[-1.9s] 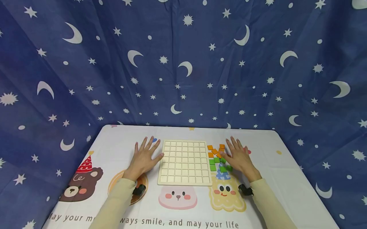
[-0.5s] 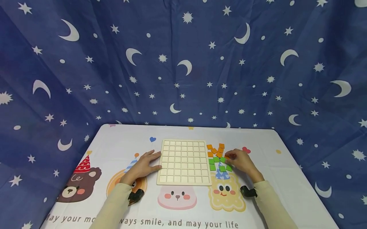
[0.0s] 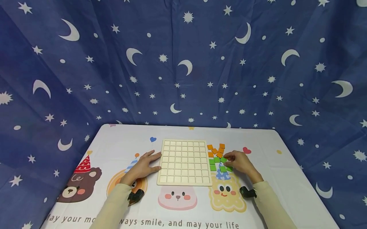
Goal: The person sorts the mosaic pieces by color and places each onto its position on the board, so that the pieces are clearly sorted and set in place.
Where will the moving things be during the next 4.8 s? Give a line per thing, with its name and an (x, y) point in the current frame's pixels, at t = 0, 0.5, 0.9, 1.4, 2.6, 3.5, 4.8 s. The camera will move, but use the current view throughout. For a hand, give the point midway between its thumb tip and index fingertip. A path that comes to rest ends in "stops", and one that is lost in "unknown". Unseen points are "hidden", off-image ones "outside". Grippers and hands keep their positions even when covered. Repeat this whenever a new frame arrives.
green square mosaic tile: (224, 160) (223, 160) (223, 160) (219, 156) (196, 154) (181, 155) (166, 158)
right hand: (223, 160) (223, 161) (224, 160) (220, 157) (197, 155) (182, 156) (167, 159)

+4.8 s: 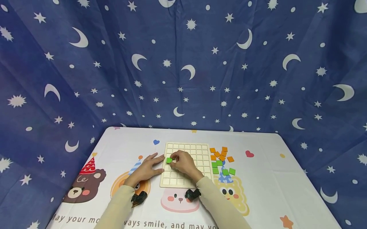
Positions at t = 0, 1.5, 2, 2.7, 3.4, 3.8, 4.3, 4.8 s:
right hand: (170, 161) (172, 161) (178, 160) (194, 163) (209, 166) (216, 165) (221, 163) (220, 164)

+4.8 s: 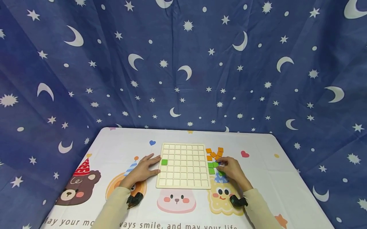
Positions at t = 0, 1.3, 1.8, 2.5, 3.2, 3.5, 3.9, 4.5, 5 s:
green square mosaic tile: (216, 164) (217, 164) (215, 161) (203, 160) (191, 160) (186, 158) (179, 158) (172, 160) (171, 161)
right hand: (216, 164) (219, 163) (217, 159) (204, 159) (191, 159) (186, 157) (180, 157) (173, 159) (172, 159)

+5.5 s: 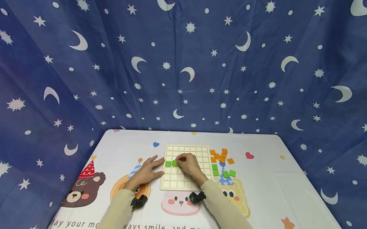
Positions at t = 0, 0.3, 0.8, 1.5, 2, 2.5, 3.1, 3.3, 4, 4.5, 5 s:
right hand: (176, 161) (176, 161) (176, 163) (175, 163) (179, 161) (186, 158) (200, 158) (205, 159) (220, 164) (225, 169) (227, 172)

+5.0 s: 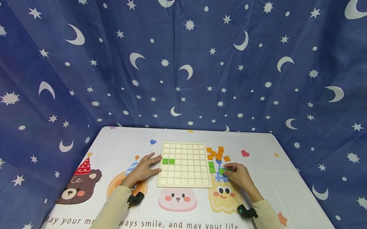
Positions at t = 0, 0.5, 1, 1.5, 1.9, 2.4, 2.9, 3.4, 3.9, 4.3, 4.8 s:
green square mosaic tile: (222, 171) (222, 172) (224, 171) (223, 171) (221, 167) (215, 162) (206, 160) (199, 159) (189, 160) (184, 160) (179, 160)
right hand: (224, 169) (223, 171) (224, 172) (224, 171) (222, 166) (215, 161) (207, 160) (199, 159) (190, 159) (185, 159) (180, 159)

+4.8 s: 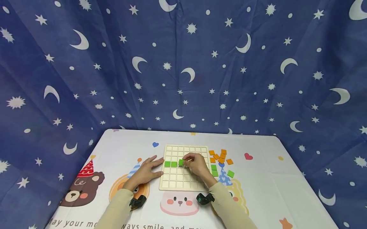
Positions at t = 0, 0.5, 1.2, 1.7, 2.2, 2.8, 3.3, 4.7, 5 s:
right hand: (182, 161) (181, 162) (181, 163) (181, 163) (186, 160) (201, 159) (213, 161) (231, 173) (231, 174)

